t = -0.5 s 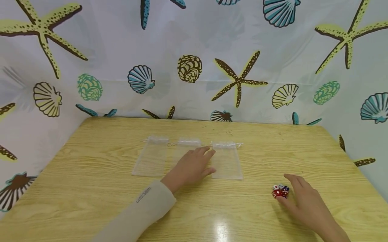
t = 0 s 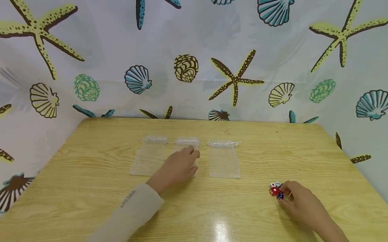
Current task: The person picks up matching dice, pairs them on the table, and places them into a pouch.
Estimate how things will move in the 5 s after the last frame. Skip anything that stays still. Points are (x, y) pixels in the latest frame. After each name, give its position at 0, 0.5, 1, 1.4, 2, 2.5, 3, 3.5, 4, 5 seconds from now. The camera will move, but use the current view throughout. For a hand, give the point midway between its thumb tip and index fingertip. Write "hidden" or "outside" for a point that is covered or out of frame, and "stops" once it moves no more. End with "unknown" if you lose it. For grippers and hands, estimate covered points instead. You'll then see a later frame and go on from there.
blue die: (280, 196) (278, 197) (277, 202) (277, 203) (275, 201) (263, 195) (236, 192) (206, 201) (199, 203) (199, 204)
left hand: (188, 159) (179, 158) (165, 156) (155, 155) (155, 159) stops
right hand: (260, 191) (259, 192) (258, 196) (258, 196) (255, 196) (246, 189) (222, 187) (196, 193) (190, 196) (230, 187)

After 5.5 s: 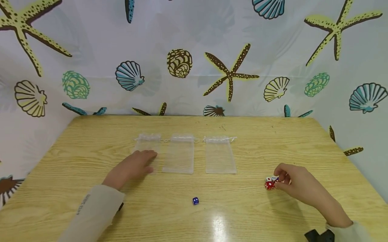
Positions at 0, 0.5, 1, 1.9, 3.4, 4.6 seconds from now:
blue die: (279, 180) (279, 180) (280, 182) (271, 173) (202, 196) (201, 200)
right hand: (256, 175) (261, 175) (260, 178) (252, 170) (193, 190) (195, 187)

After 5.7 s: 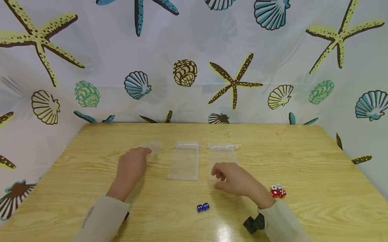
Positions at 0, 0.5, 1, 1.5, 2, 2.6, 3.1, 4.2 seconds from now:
sheer white drawstring pouch: (150, 151) (163, 139) (188, 139) (206, 146) (209, 148) (214, 152) (219, 152) (207, 162)
left hand: (142, 150) (155, 144) (174, 145) (191, 152) (196, 156) (198, 158) (186, 150) (189, 149)
right hand: (202, 175) (201, 160) (204, 147) (204, 144) (204, 146) (211, 141) (214, 140) (205, 149)

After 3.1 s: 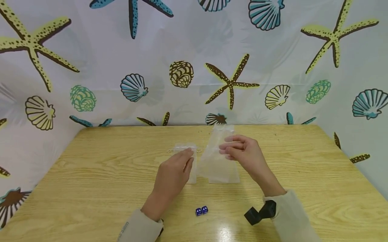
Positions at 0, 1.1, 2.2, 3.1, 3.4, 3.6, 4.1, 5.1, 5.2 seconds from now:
sheer white drawstring pouch: (216, 153) (205, 164) (209, 165) (206, 159) (205, 160) (205, 159) (201, 159) (204, 160) (204, 160)
left hand: (184, 153) (186, 152) (189, 157) (192, 153) (189, 154) (189, 155) (187, 155) (189, 157) (190, 157)
right hand: (212, 142) (203, 151) (212, 147) (197, 153) (196, 156) (198, 159) (195, 178) (193, 203) (193, 202)

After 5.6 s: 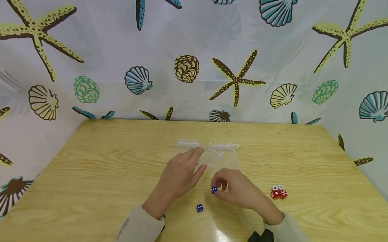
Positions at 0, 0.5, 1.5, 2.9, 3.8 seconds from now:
blue die: (214, 190) (219, 164) (209, 162) stops
right hand: (202, 184) (206, 161) (205, 158) (205, 171) (190, 198)

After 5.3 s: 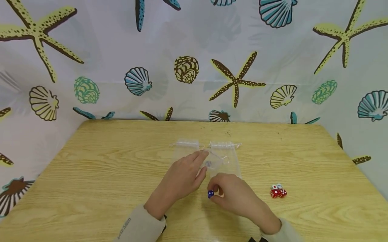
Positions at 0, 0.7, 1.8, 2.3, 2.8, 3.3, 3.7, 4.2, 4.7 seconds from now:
blue die: (211, 194) (218, 170) (215, 167) (213, 164) (213, 164) (214, 164) (215, 168) stops
blue die: (208, 164) (207, 166) (207, 166) hidden hidden hidden (200, 169) stops
left hand: (196, 156) (196, 158) (196, 159) (196, 159) (192, 158) (190, 158) (187, 152) (182, 152) (181, 153)
right hand: (198, 188) (205, 168) (202, 162) (203, 161) (204, 158) (208, 157) (211, 153) (215, 151) (218, 153)

